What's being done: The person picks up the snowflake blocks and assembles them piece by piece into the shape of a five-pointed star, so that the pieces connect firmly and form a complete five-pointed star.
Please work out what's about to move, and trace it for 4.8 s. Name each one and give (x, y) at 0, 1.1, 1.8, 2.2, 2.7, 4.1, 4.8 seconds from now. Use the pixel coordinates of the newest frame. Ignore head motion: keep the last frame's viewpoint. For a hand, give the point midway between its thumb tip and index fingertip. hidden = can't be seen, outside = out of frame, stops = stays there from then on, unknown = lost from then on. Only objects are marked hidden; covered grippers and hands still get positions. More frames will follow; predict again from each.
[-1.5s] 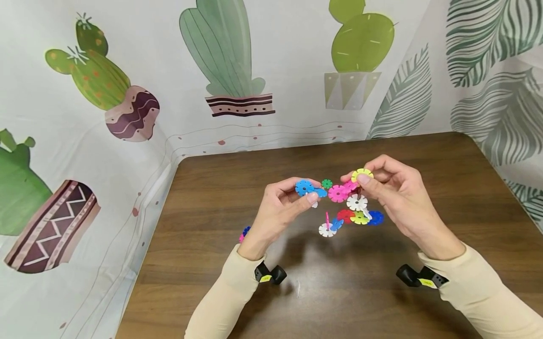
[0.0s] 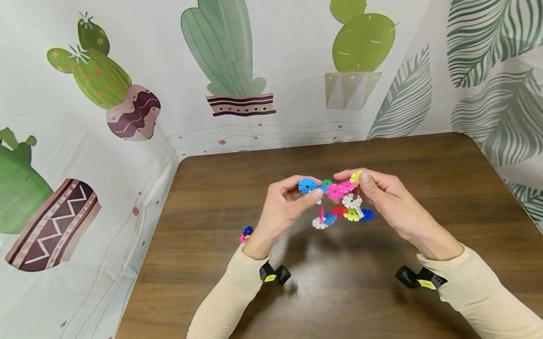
multicolored snowflake block assembly: (348, 202) (350, 201) (351, 203) (350, 203) (349, 200) (374, 192) (377, 191)
blue and white snowflake block cluster: (311, 189) (317, 190) (320, 194) (322, 195) (323, 190) (346, 178) (350, 177)
left hand: (323, 189) (328, 191) (332, 196) (334, 197) (320, 190) (282, 213) (321, 197)
right hand: (348, 178) (344, 191) (346, 191) (347, 193) (347, 189) (373, 180) (377, 179)

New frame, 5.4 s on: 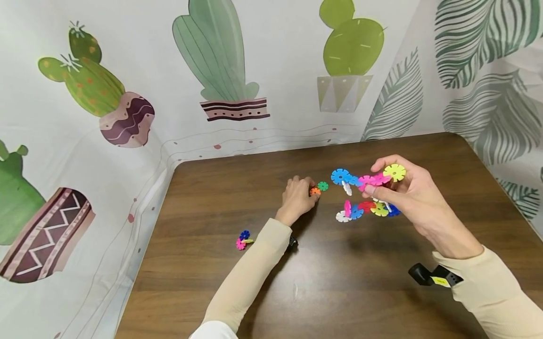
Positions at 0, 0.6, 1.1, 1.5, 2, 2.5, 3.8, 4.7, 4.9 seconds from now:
multicolored snowflake block assembly: (372, 193) (372, 194) (371, 194) (369, 194) (366, 196) (358, 202) (338, 233) (344, 216) (344, 216)
blue and white snowflake block cluster: (344, 179) (344, 180) (343, 180) (341, 180) (339, 183) (336, 189) (354, 209) (357, 191) (357, 190)
orange snowflake block: (315, 192) (315, 192) (319, 191) (321, 186) (329, 211) (329, 217) (311, 210) (329, 205) (331, 207)
left hand: (318, 191) (318, 192) (322, 192) (325, 190) (335, 214) (335, 220) (319, 217) (334, 209) (336, 211)
right hand: (371, 182) (371, 182) (371, 183) (369, 182) (366, 184) (361, 190) (352, 220) (355, 201) (355, 201)

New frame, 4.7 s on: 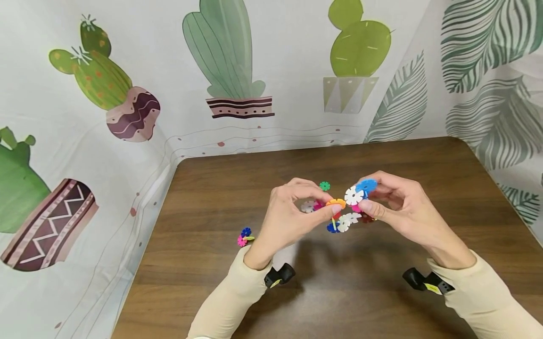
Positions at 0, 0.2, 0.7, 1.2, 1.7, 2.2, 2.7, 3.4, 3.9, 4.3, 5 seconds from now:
multicolored snowflake block assembly: (348, 215) (348, 215) (346, 215) (345, 217) (346, 217) (347, 215) (346, 215) (342, 214) (343, 213) (346, 213) (372, 199)
blue and white snowflake block cluster: (361, 190) (361, 189) (360, 189) (357, 192) (358, 192) (358, 191) (357, 192) (355, 198) (355, 198) (359, 196) (397, 179)
orange snowflake block: (336, 202) (337, 204) (336, 202) (333, 201) (335, 203) (337, 200) (336, 202) (333, 204) (333, 203) (338, 201) (370, 187)
left hand: (339, 208) (341, 210) (340, 207) (339, 207) (339, 206) (337, 204) (337, 208) (328, 210) (325, 210) (337, 207) (324, 174)
right hand: (359, 200) (359, 200) (358, 199) (354, 198) (359, 198) (362, 199) (365, 204) (362, 209) (360, 211) (364, 207) (399, 185)

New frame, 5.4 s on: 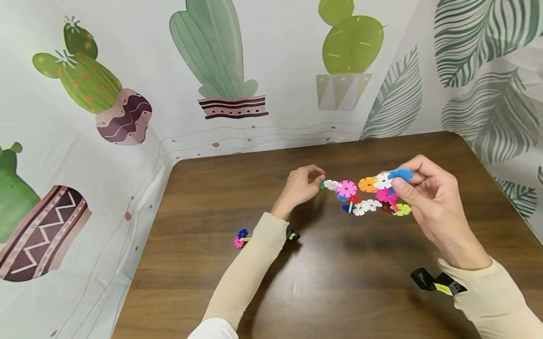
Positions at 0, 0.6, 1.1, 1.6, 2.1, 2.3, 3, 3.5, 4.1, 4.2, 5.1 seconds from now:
multicolored snowflake block assembly: (368, 197) (372, 195) (371, 196) (370, 196) (368, 198) (364, 199) (355, 198) (347, 194) (347, 194) (345, 195) (345, 202)
blue and white snowflake block cluster: (395, 177) (399, 176) (398, 176) (398, 175) (396, 175) (393, 176) (385, 178) (373, 173) (373, 177) (370, 177) (374, 180)
orange snowflake block: (367, 185) (371, 183) (371, 184) (371, 184) (369, 184) (365, 187) (357, 185) (347, 181) (351, 184) (349, 184) (348, 188)
green snowflake block: (322, 186) (322, 182) (319, 186) (312, 186) (318, 206) (327, 220) (333, 213) (330, 210) (340, 225) (342, 226) (376, 203)
left hand: (326, 176) (327, 184) (323, 187) (319, 189) (323, 210) (332, 218) (337, 212) (334, 208) (339, 216) (339, 217) (326, 211)
right hand: (396, 181) (401, 179) (398, 179) (398, 179) (398, 178) (394, 180) (385, 180) (380, 180) (350, 219) (349, 223) (381, 199)

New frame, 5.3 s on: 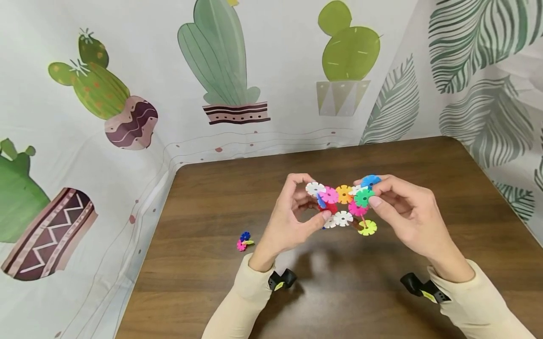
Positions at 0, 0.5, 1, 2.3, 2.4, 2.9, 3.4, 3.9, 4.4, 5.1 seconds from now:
multicolored snowflake block assembly: (343, 205) (339, 205) (336, 201) (334, 211) (333, 211) (316, 199) (314, 195) (317, 198) (324, 205) (331, 206)
blue and white snowflake block cluster: (367, 184) (372, 183) (371, 184) (375, 204) (375, 207) (372, 221) (368, 236) stops
orange snowflake block: (344, 194) (345, 189) (344, 190) (343, 208) (343, 209) (356, 230) (370, 251) stops
green snowflake block: (365, 198) (366, 197) (367, 198) (342, 196) (342, 197) (338, 203) (344, 200) (342, 204) (341, 209) (346, 205)
left hand: (325, 201) (330, 194) (326, 190) (331, 203) (330, 201) (326, 194) (323, 191) (328, 197) (334, 209) (340, 207)
right hand: (372, 202) (375, 202) (376, 204) (345, 201) (344, 203) (340, 208) (345, 207) (343, 210) (342, 216) (348, 213)

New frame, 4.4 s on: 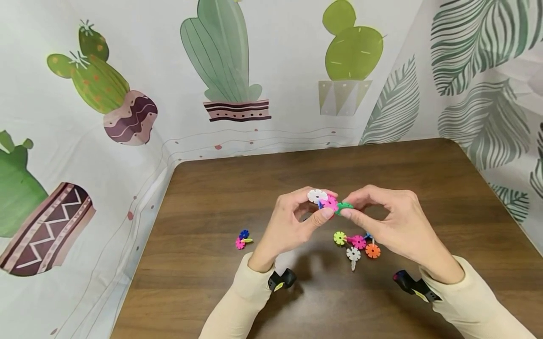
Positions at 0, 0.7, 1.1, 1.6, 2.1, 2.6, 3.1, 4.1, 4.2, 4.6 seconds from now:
multicolored snowflake block assembly: (327, 203) (333, 204) (316, 193) (315, 192) (314, 191) (312, 192) (307, 188) (322, 200) (322, 200) (319, 196)
blue and white snowflake block cluster: (370, 238) (370, 238) (370, 238) (372, 238) (375, 247) (365, 251) (370, 237) (374, 216) (372, 213) (358, 195)
orange snowflake block: (372, 250) (372, 250) (372, 250) (372, 251) (368, 264) (352, 248) (348, 233) (349, 213) (349, 212) (334, 197)
green snowflake block: (344, 207) (349, 204) (331, 189) (331, 187) (330, 187) (328, 186) (319, 180) (338, 201) (338, 200) (334, 189)
pink, yellow and white snowflake block section: (356, 245) (356, 245) (356, 245) (357, 244) (356, 251) (355, 242) (350, 233) (347, 221) (346, 220) (338, 209)
left hand: (337, 208) (343, 206) (325, 189) (323, 183) (322, 184) (320, 183) (312, 178) (332, 197) (332, 196) (328, 189)
right hand: (346, 214) (351, 212) (356, 212) (364, 245) (364, 254) (359, 243) (362, 232) (370, 210) (368, 206) (368, 191)

